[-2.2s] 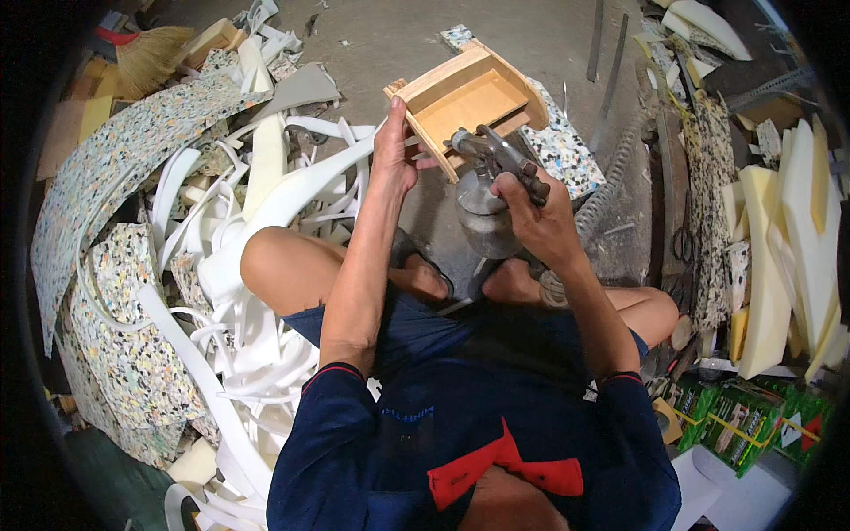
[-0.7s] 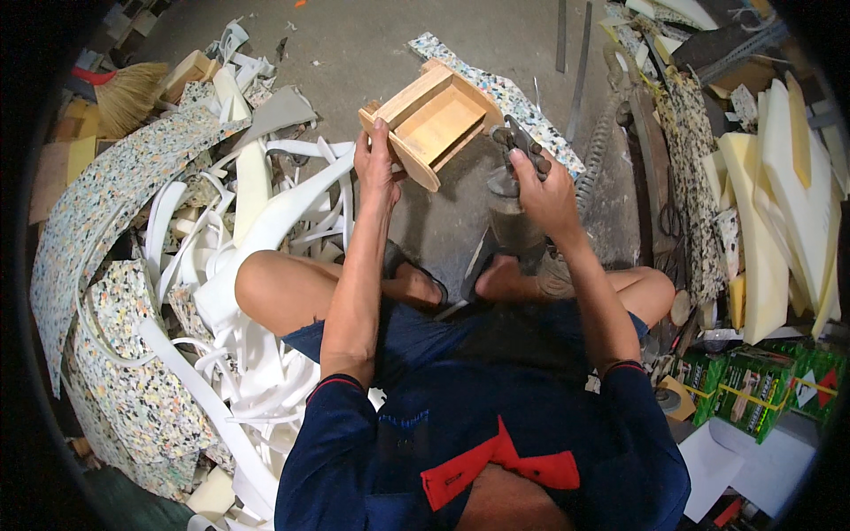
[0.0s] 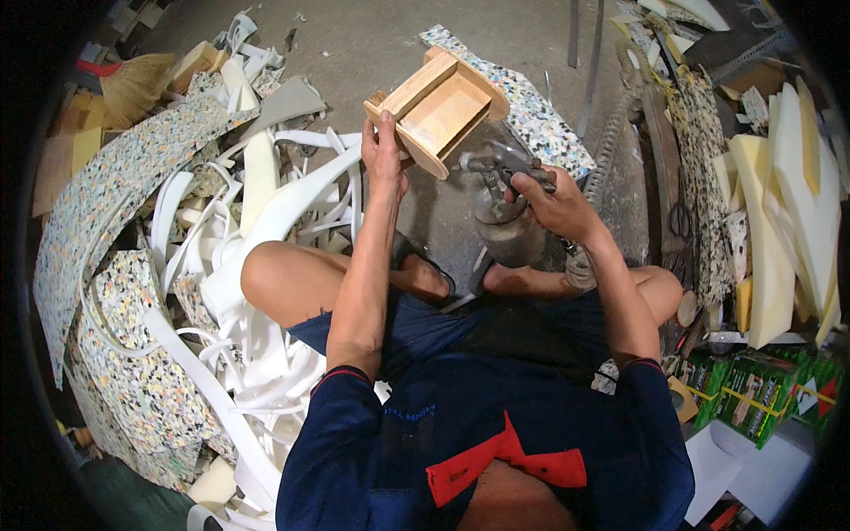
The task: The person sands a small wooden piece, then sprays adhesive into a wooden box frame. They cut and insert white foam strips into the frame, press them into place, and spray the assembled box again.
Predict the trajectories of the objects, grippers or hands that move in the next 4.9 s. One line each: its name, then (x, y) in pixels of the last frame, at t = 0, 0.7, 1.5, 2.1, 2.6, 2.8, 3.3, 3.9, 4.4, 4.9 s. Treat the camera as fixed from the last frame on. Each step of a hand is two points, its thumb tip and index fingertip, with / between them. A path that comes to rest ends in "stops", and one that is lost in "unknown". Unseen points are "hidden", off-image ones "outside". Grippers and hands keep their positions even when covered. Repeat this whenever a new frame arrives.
wooden box frame: (438, 112) (431, 118) (433, 117) (435, 124) (425, 169) (428, 171) (440, 174) (450, 137) (463, 148) (461, 138)
metal spray gun: (506, 202) (521, 186) (530, 184) (530, 193) (511, 199) (498, 203) (509, 208) (504, 198) (529, 187) (521, 208)
left hand: (382, 113)/(382, 113) (372, 130)/(401, 155) (386, 139)/(419, 159) (392, 146)/(426, 168) (393, 183)/(427, 200) (402, 190)/(402, 204) (453, 213)/(398, 190) (420, 159)/(415, 162) (433, 159)/(429, 163) (430, 155)/(418, 155)
right hand: (513, 175)/(514, 198) (530, 176)/(535, 182) (540, 176)/(539, 187) (541, 172)/(541, 191) (512, 183)/(518, 195) (502, 188)/(507, 201) (519, 194)/(523, 206) (510, 186)/(516, 195) (530, 173)/(537, 180) (531, 192)/(538, 209)

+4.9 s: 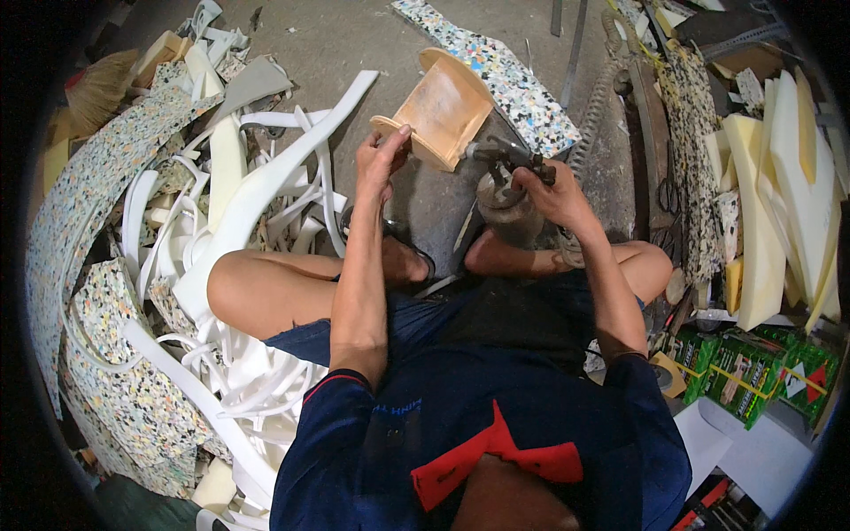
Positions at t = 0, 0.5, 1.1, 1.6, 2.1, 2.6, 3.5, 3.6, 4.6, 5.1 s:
wooden box frame: (438, 110) (436, 104) (431, 96) (437, 100) (445, 81) (428, 113) (450, 115) (450, 115) (431, 104) (426, 94)
metal spray gun: (505, 186) (522, 162) (510, 196) (524, 158) (623, 168) (619, 189) stops
long wide white foam strip: (259, 189) (259, 189) (259, 189) (259, 189) (259, 189) (259, 189) (277, 165) (272, 167) (285, 167) (329, 218)
speckled foam strip: (498, 69) (498, 69) (498, 69) (498, 69) (498, 69) (498, 69) (507, 69) (499, 66) (450, 14) (450, 14)
left hand: (405, 130)/(392, 130) (413, 129)/(379, 126) (411, 126)/(375, 119) (422, 129)/(384, 117) (449, 121)/(411, 80) (395, 161)/(408, 128) (325, 153)/(301, 157) (323, 154)/(300, 156) (326, 160)/(323, 156) (332, 219)/(332, 210)
right hand: (515, 169)/(524, 187) (519, 145)/(533, 157) (513, 171)/(520, 190) (534, 139)/(538, 153) (640, 166)/(640, 164) (629, 195)/(645, 203) (555, 146)/(554, 154) (556, 143)/(554, 150) (480, 99)/(481, 95) (479, 52)/(480, 54)

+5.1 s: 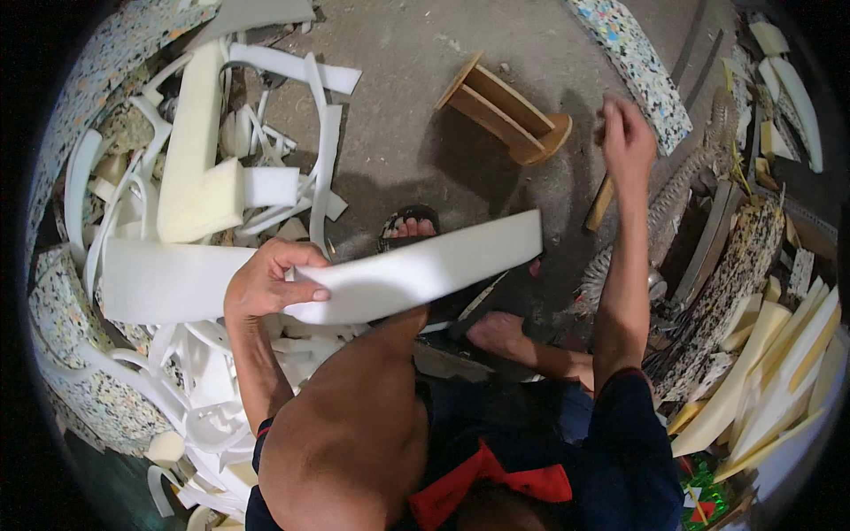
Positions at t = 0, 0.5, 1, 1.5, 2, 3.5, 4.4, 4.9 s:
wooden box frame: (505, 112) (499, 118) (471, 79) (480, 63) stops
long wide white foam strip: (319, 285) (323, 292) (324, 286) (343, 239) (345, 170) (324, 158) (388, 170) (380, 165)
long knife with wooden handle: (604, 194) (604, 194) (604, 194) (604, 194) (604, 194) (604, 194) (619, 179) (534, 243)
left hand: (323, 293)/(324, 275) (360, 302)/(364, 288) (359, 290)/(364, 272) (364, 228)/(369, 212) (412, 126)/(388, 99) (437, 93)/(428, 89) (504, 150)/(498, 145) (504, 151)/(498, 143)
right hand: (607, 103)/(603, 100) (470, 71)/(463, 67) (522, 29)/(519, 24) (573, 128)/(550, 131) (513, 129)/(504, 129) (514, 114)/(503, 116) (590, 211)/(606, 208) (501, 282)/(515, 273)

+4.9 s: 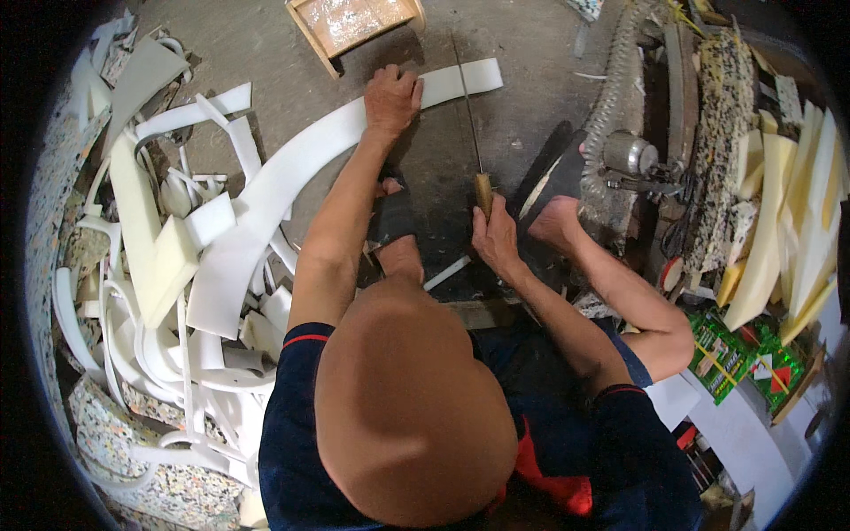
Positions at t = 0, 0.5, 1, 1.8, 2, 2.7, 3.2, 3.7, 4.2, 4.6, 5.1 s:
wooden box frame: (353, 23) (353, 23) (353, 23) (353, 23) (353, 23) (352, 17) (433, 46) stops
long wide white foam strip: (303, 157) (316, 150) (320, 144) (285, 185) (259, 208) (294, 173) stops
short rectangular white foam piece: hidden hidden (465, 80) (465, 80) (465, 80) (461, 81) (519, 28) (448, 3) (439, 3) stops
long knife with wooden handle: (477, 153) (449, 167) (445, 155) (462, 201) (493, 218) (555, 83) stops
left hand: (419, 84)/(409, 80) (412, 85)/(403, 81) (413, 84)/(404, 81) (380, 105)/(371, 101) (353, 165)/(342, 162) (336, 66)/(318, 61) (394, 93)/(379, 81) (395, 81)/(375, 62) (403, 61)/(399, 48) (405, 62)/(401, 52) (405, 62)/(403, 55)
right hand: (477, 210)/(488, 196) (464, 221)/(474, 204) (459, 210)/(468, 193) (479, 255)/(486, 242) (488, 247)/(496, 229) (486, 85)/(502, 83) (583, 64)/(589, 59) (502, 35)/(504, 35) (487, 31)/(490, 32) stops

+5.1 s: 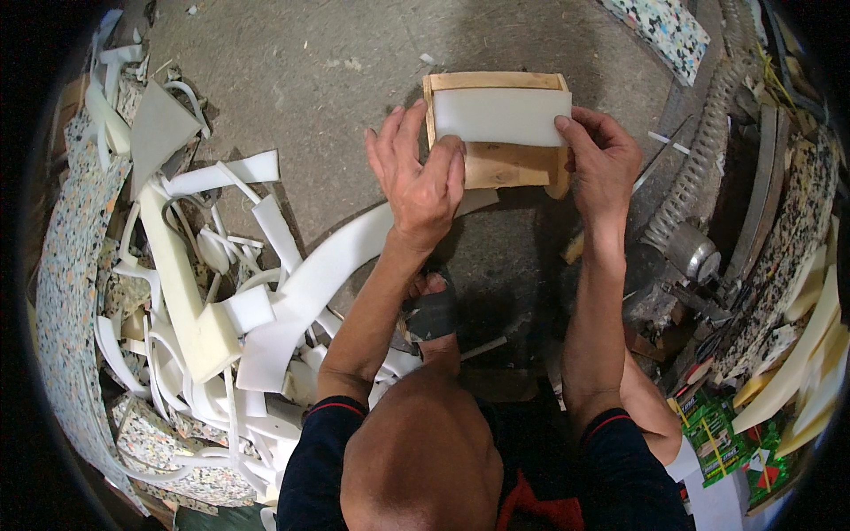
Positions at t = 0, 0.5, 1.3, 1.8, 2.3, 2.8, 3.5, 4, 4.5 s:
wooden box frame: (495, 137) (496, 135) (494, 136) (492, 131) (489, 114) (490, 126) (486, 123) (481, 119) (479, 120)
left hand: (457, 150)/(455, 143) (456, 148)/(453, 140) (457, 150)/(455, 144) (454, 147)/(451, 139) (501, 153)/(512, 122) (514, 146)/(533, 115) (529, 141)/(533, 131) (528, 135)/(536, 121) (531, 141)/(538, 131)
right hand: (562, 118)/(567, 112) (558, 118)/(564, 112) (563, 118)/(567, 113) (555, 113)/(561, 109) (553, 114)/(562, 111) (586, 132)/(591, 126) (574, 150)/(576, 140) stops

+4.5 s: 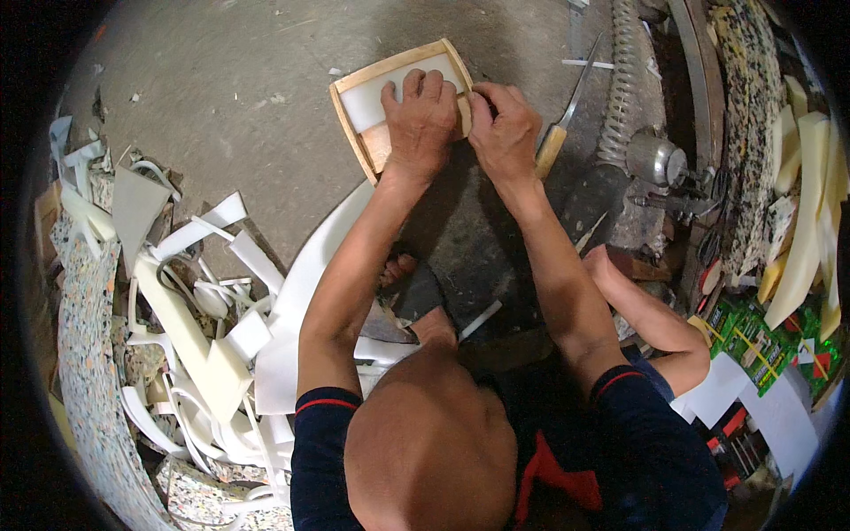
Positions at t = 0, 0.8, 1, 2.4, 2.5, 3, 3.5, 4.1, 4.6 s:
wooden box frame: (401, 108) (411, 109) (409, 108) (408, 103) (418, 93) (393, 20) stops
long wide white foam strip: (305, 268) (305, 268) (305, 268) (305, 268) (305, 268) (305, 268) (305, 268) (305, 268) (377, 288)
narrow white foam strip: (259, 267) (259, 267) (259, 267) (259, 267) (259, 267) (259, 267) (256, 273) (252, 281) (208, 250)
left hand: (444, 106)/(446, 94) (337, 200)/(333, 184) (355, 186)/(350, 165) (386, 175)/(367, 148) (383, 175)/(360, 150) (311, 2)/(315, 26) (245, 221)/(228, 222) (236, 257)/(232, 252) (230, 232)/(223, 230)
right hand: (478, 94)/(479, 88) (394, 147)/(374, 111) (383, 150)/(361, 107) (408, 148)/(399, 117) (463, 133)/(460, 108) (543, 134)/(580, 120) (537, 146)/(569, 131) (474, 162)/(492, 127) (378, 249)/(376, 220)

